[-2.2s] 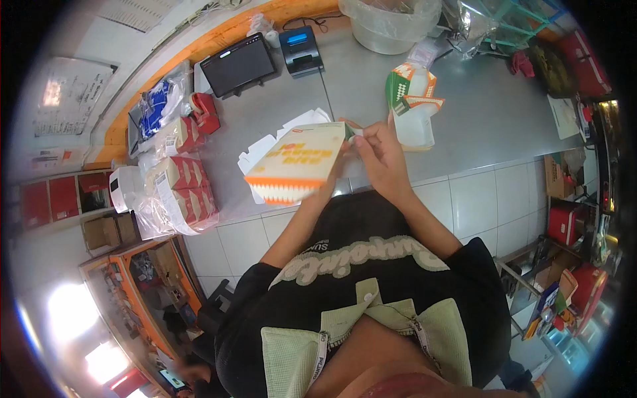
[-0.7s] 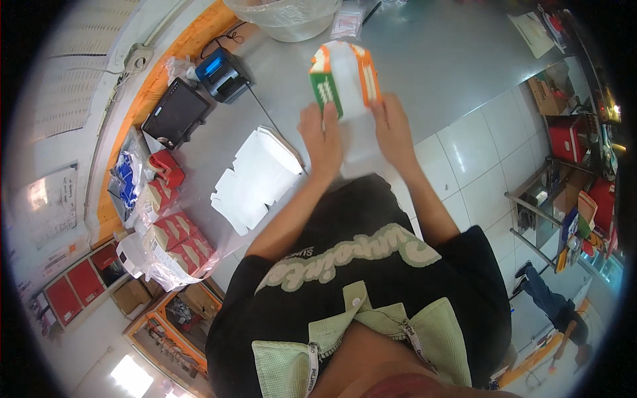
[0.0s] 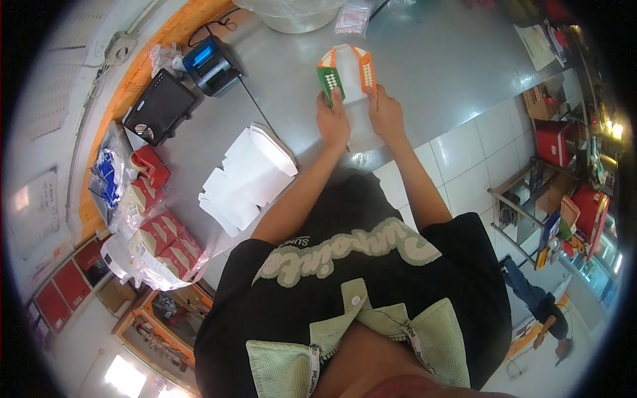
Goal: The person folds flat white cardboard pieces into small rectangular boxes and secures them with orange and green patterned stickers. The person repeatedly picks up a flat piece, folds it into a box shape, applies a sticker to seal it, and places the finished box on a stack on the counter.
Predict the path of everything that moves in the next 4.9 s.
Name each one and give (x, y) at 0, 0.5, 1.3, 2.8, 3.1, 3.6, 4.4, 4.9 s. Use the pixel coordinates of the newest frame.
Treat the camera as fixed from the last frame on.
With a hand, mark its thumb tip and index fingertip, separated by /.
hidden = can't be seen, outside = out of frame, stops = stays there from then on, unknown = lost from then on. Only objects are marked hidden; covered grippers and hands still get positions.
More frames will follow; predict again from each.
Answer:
stack of nested orange and green food boxes: (353, 103) (370, 92) (325, 120) (344, 97) stops
white cardboard food box with orange and green print: (354, 103) (397, 80) (332, 120) (350, 100) stops
white cardboard food box with orange and green print: (247, 179) (247, 179) (247, 179) (240, 182) (229, 194) (211, 224) (206, 231) (219, 205)
left hand: (335, 88)/(326, 95) (366, 133)/(329, 94) (298, 98)/(288, 98) (231, 207)/(208, 194) (201, 215)/(197, 202) (211, 207)/(214, 184) (207, 214)/(204, 212) (190, 201)/(179, 179)
right hand: (368, 89)/(372, 90) (391, 99)/(386, 73) (337, 97)/(337, 96) (275, 156)/(274, 135) (268, 150)/(272, 130) (225, 200)/(221, 204) (214, 211)/(212, 203) (210, 182)/(205, 150)

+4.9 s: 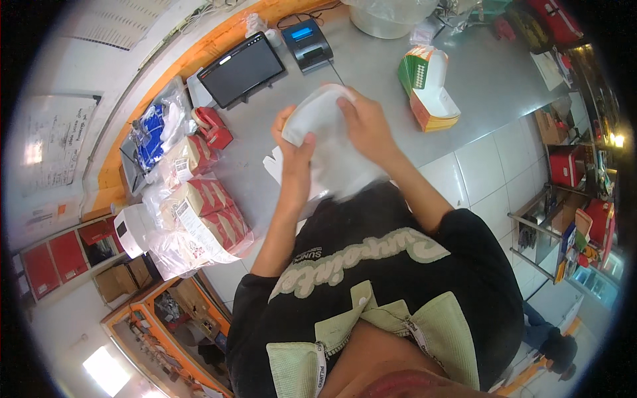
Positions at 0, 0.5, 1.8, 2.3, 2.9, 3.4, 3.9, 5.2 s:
white cardboard food box with orange and green print: (330, 142) (318, 142) (299, 161) (352, 151) (333, 203) (329, 187) (318, 181) (278, 191)
left hand: (306, 127)/(288, 112) (299, 120)/(288, 116) (334, 143)/(338, 151) (317, 160)/(318, 154) (313, 180)/(313, 180) (317, 171)/(317, 161) (313, 162)/(307, 149) (283, 152)/(281, 148)
right hand: (329, 116)/(326, 90) (337, 109)/(339, 109) (337, 132)/(332, 128) (326, 208)/(312, 198) (352, 174)/(341, 174) (322, 170)/(317, 154) (332, 160)/(323, 152) (288, 145)/(286, 142)

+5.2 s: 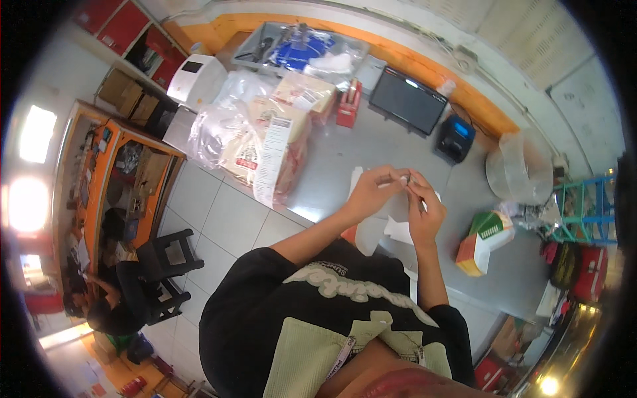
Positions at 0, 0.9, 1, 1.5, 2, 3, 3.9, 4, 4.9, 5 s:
white cardboard food box with orange and green print: (384, 207) (339, 189) (332, 191) (285, 204) (256, 188) (248, 163) (392, 180) (400, 178) (465, 256) (447, 262)
left hand: (402, 187)/(402, 183) (355, 167)/(354, 154) (345, 169)/(343, 158) (252, 180)/(243, 169) (263, 210)/(238, 178) (237, 168)/(230, 165) (395, 191)/(395, 177) (401, 193)/(402, 178) (477, 243)/(470, 234) (476, 238)/(473, 238)
right hand: (412, 188)/(414, 186) (378, 175)/(380, 173) (371, 177)/(369, 172) (310, 178)/(307, 173) (256, 180)/(251, 166) (286, 129)/(282, 125) (402, 196)/(406, 185) (408, 199)/(413, 187) (463, 254)/(463, 244) (460, 258)/(458, 251)

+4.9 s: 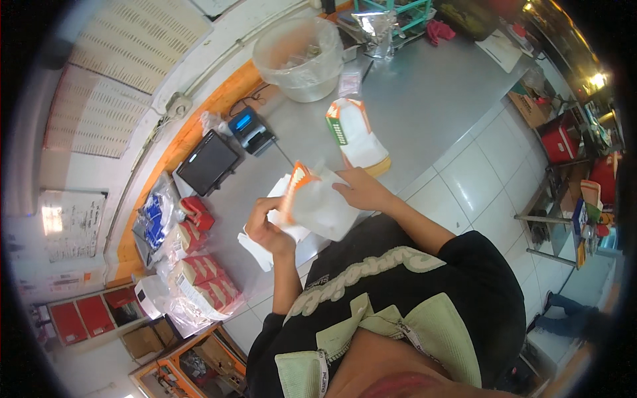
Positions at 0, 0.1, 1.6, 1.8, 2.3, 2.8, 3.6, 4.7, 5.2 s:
white cardboard food box with orange and green print: (317, 202) (335, 208) (290, 209) (358, 169) (346, 125) (359, 150) (361, 141) stops
white cardboard food box with orange and green print: (271, 227) (271, 227) (271, 227) (271, 227) (271, 227) (271, 227) (279, 223) (270, 232) (261, 237)
left hand: (263, 217)/(280, 200) (272, 206)/(291, 193) (323, 189)/(318, 176) (361, 201)/(357, 186) (326, 121)/(332, 134) (348, 149)/(332, 151) (259, 251)/(249, 253) (257, 249)/(249, 242) (242, 248)/(231, 251)
right hand: (332, 189)/(329, 180) (338, 193)/(336, 187) (332, 188)/(329, 178) (349, 157)/(345, 147) (371, 125)/(358, 99) (381, 156)/(370, 131) (315, 200)/(310, 183) (302, 209)/(299, 191) (291, 194)/(283, 181)

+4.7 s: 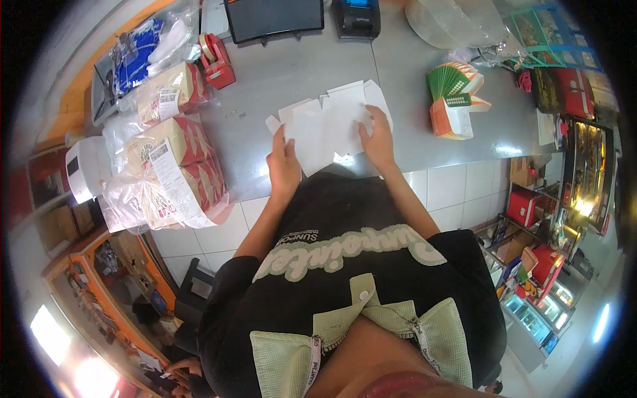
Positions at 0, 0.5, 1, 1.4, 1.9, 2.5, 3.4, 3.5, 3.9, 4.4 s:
white cardboard food box with orange and green print: (328, 131) (330, 134) (349, 139) (347, 132) (387, 159) (447, 164) (469, 132) (467, 131) (482, 140) (491, 128)
left hand: (290, 142)/(283, 129) (273, 133)/(254, 129) (357, 121)/(350, 89) (354, 108)/(346, 101) (379, 136)/(384, 118) (452, 139)/(449, 140) (444, 111)/(412, 89) (446, 109)/(411, 82) (482, 104)/(471, 98) (476, 125)/(476, 116)
right hand: (362, 125)/(371, 105) (386, 109)/(387, 90) (391, 123)/(384, 102) (384, 114)/(391, 96) (399, 129)/(395, 125) (453, 140)/(460, 131) (460, 118)/(484, 94) (469, 112)/(481, 96) (486, 119)/(492, 112) (503, 128)/(497, 119)

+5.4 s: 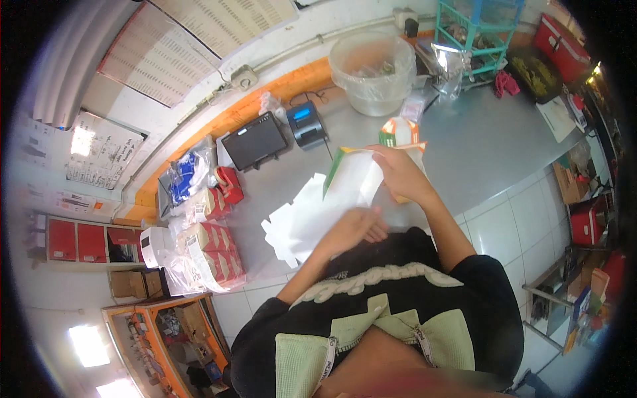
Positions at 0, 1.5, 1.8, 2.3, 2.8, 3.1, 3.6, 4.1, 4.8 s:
white cardboard food box with orange and green print: (348, 189) (371, 214) (371, 212) (337, 207) (339, 214) (346, 213) (346, 221) (310, 228) (277, 234)
left hand: (373, 205)/(381, 215) (357, 193)/(355, 192) (355, 195)/(351, 191) (316, 197)/(311, 196) (336, 186)/(325, 172) (347, 184)/(342, 178) (329, 185)/(334, 187) (305, 197)/(309, 195) (279, 216)/(276, 210)
right hand: (373, 158)/(368, 147) (365, 202)/(362, 191) (359, 196)/(361, 186) (363, 196)/(343, 176) (359, 186)/(352, 182) (366, 176)/(361, 174) (354, 182)/(346, 182) (314, 197)/(317, 192) (281, 215)/(279, 211)

